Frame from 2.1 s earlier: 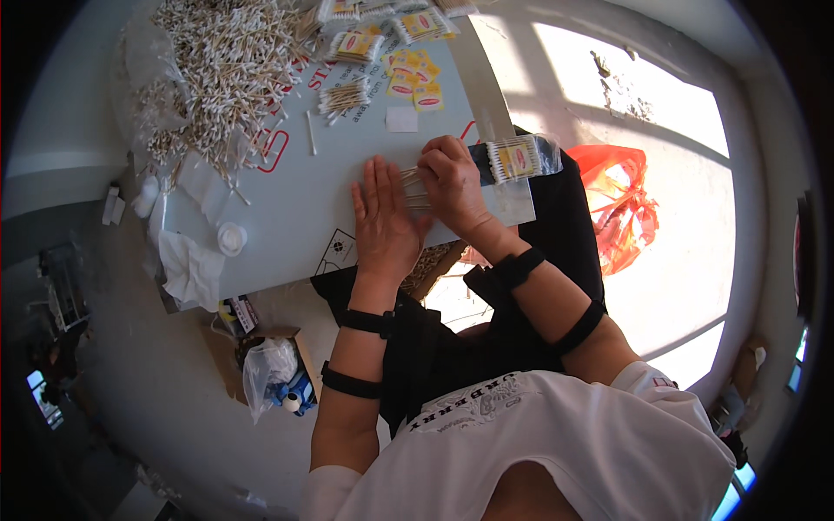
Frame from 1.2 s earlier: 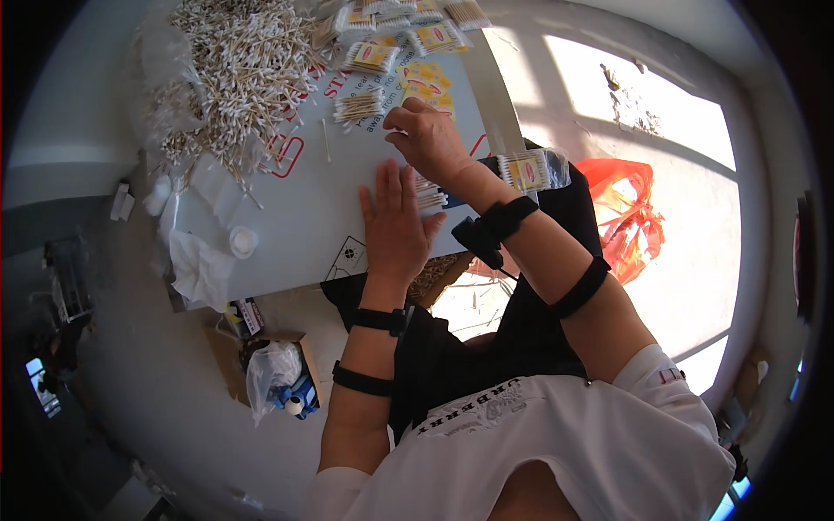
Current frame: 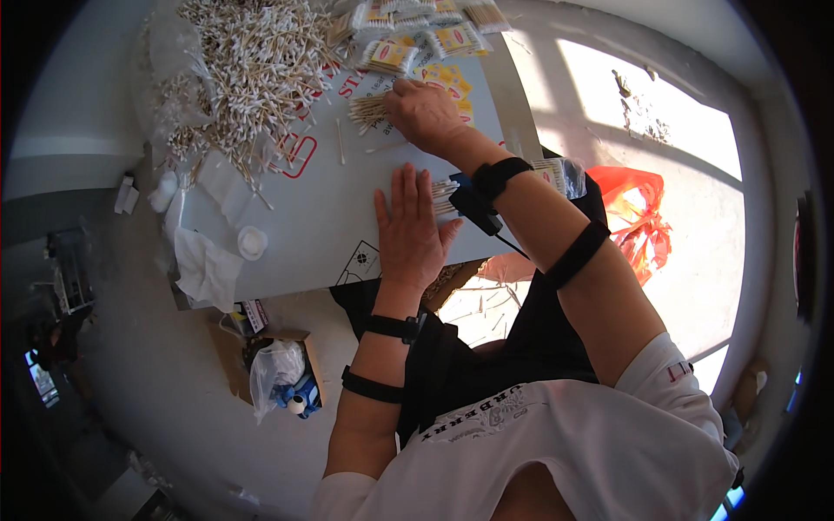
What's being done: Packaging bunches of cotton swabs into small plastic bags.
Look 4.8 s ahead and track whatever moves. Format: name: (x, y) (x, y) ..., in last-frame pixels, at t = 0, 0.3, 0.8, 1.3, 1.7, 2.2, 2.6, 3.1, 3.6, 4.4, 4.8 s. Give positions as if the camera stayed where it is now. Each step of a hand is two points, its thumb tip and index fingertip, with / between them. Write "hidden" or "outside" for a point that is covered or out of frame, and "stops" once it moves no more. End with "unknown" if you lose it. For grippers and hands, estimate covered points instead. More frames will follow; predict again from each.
bunch of cotton swabs: (434, 198) (434, 199) (436, 194) (430, 193) (431, 195) (426, 195) (425, 193) (443, 192) (438, 195) (444, 192) (449, 191)
left hand: (456, 219)/(422, 172) (456, 219)/(422, 173) (452, 217)/(419, 173) (404, 181)/(406, 168) (393, 161)/(399, 159) (381, 160)/(394, 153) (387, 169)/(381, 143) (423, 189)/(409, 160) (408, 185)/(409, 177) (418, 174)/(402, 144) (463, 225)/(436, 169)
right hand: (396, 114)/(393, 108) (403, 133)/(406, 127) (439, 162)/(435, 157) (455, 172)/(454, 151) (458, 173)/(455, 154) (453, 178)/(451, 160) (458, 164)/(451, 147) (470, 160)/(464, 141) (447, 161)/(450, 159) (468, 162)/(458, 146) (474, 193)/(471, 188)

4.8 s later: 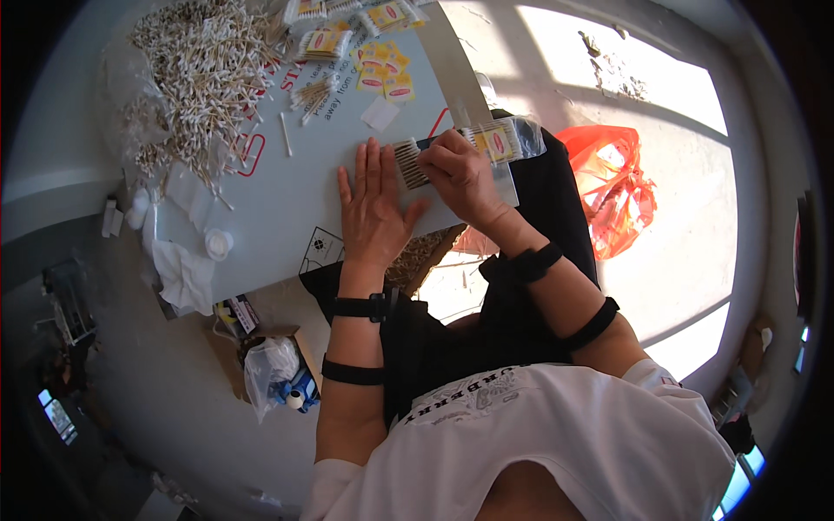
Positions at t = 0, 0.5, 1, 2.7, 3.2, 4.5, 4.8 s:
right hand: (428, 166)/(423, 161) (427, 178)/(425, 172) (423, 173)/(422, 166) (431, 141)/(419, 122) (425, 178)/(411, 145) (426, 194)/(405, 172) (425, 193)/(411, 167)

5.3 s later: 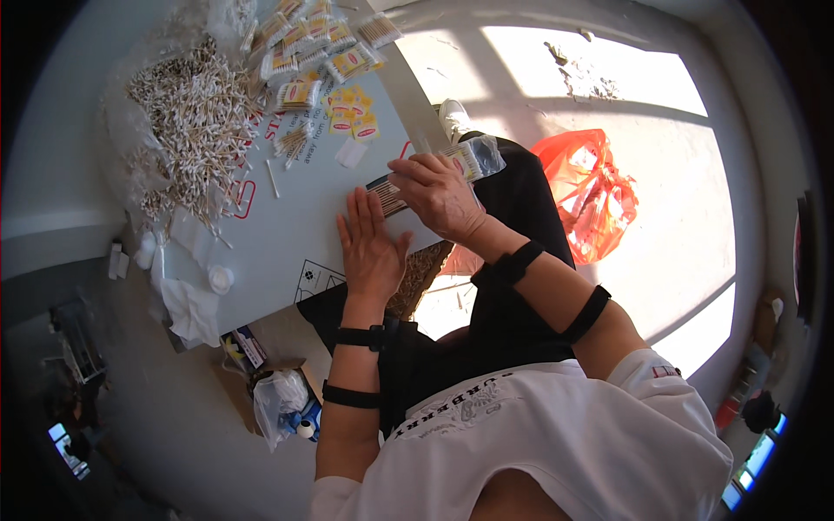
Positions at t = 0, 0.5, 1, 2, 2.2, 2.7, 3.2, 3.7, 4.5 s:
bunch of cotton swabs: (386, 199) (404, 189) (421, 179) (429, 174) (431, 173) (435, 171) (442, 167) (455, 164) (450, 162)
small plastic bag with yellow label: (473, 160) (452, 168) (449, 170) (450, 168) (452, 168) (455, 167) (453, 167) (456, 167) (462, 159)
right hand: (411, 197)/(399, 174) (453, 140)/(455, 141) (451, 142)/(453, 148) (462, 137)/(453, 153) (464, 136)/(454, 151) (468, 135)/(456, 150) (463, 138)/(454, 153) (463, 139)/(455, 155) (509, 136)/(504, 130)

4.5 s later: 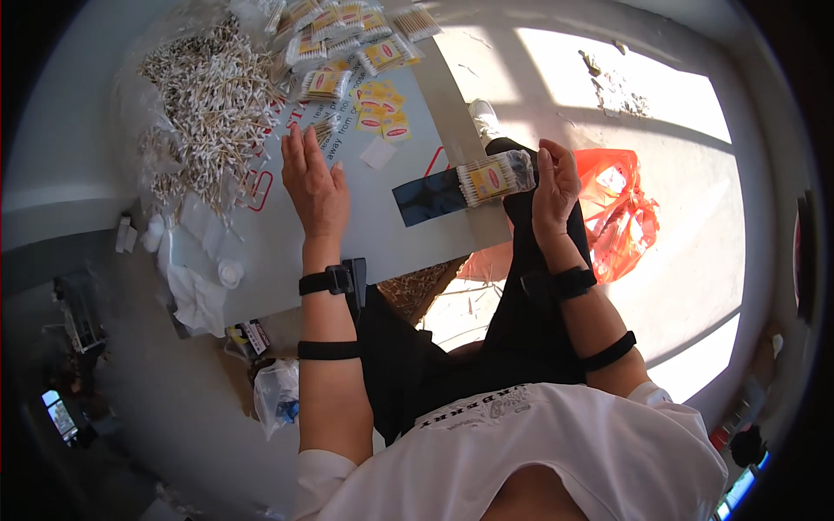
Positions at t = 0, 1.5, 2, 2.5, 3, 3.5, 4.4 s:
small loose bunch of cotton swabs: (325, 130) (347, 188) (358, 186) (353, 185) (349, 190) stops
left hand: (336, 160)/(311, 130) (371, 213)/(346, 180) (381, 213)/(347, 181) (368, 203)/(336, 170) (370, 212)/(344, 179) stops
right hand: (544, 151)/(539, 144) (353, 157)/(361, 147) (355, 149)/(357, 149) (361, 159)/(360, 155) (362, 176)/(367, 171) (369, 183)/(376, 180) (374, 193)/(377, 181)

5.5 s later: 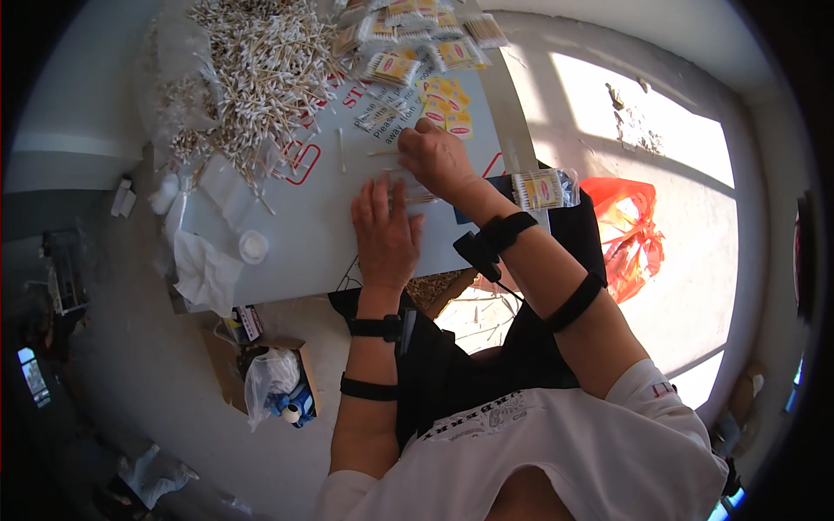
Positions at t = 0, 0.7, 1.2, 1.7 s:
right hand: (402, 158)/(408, 153) (399, 128)/(401, 125) (405, 155)/(412, 150) (407, 171)/(408, 166)

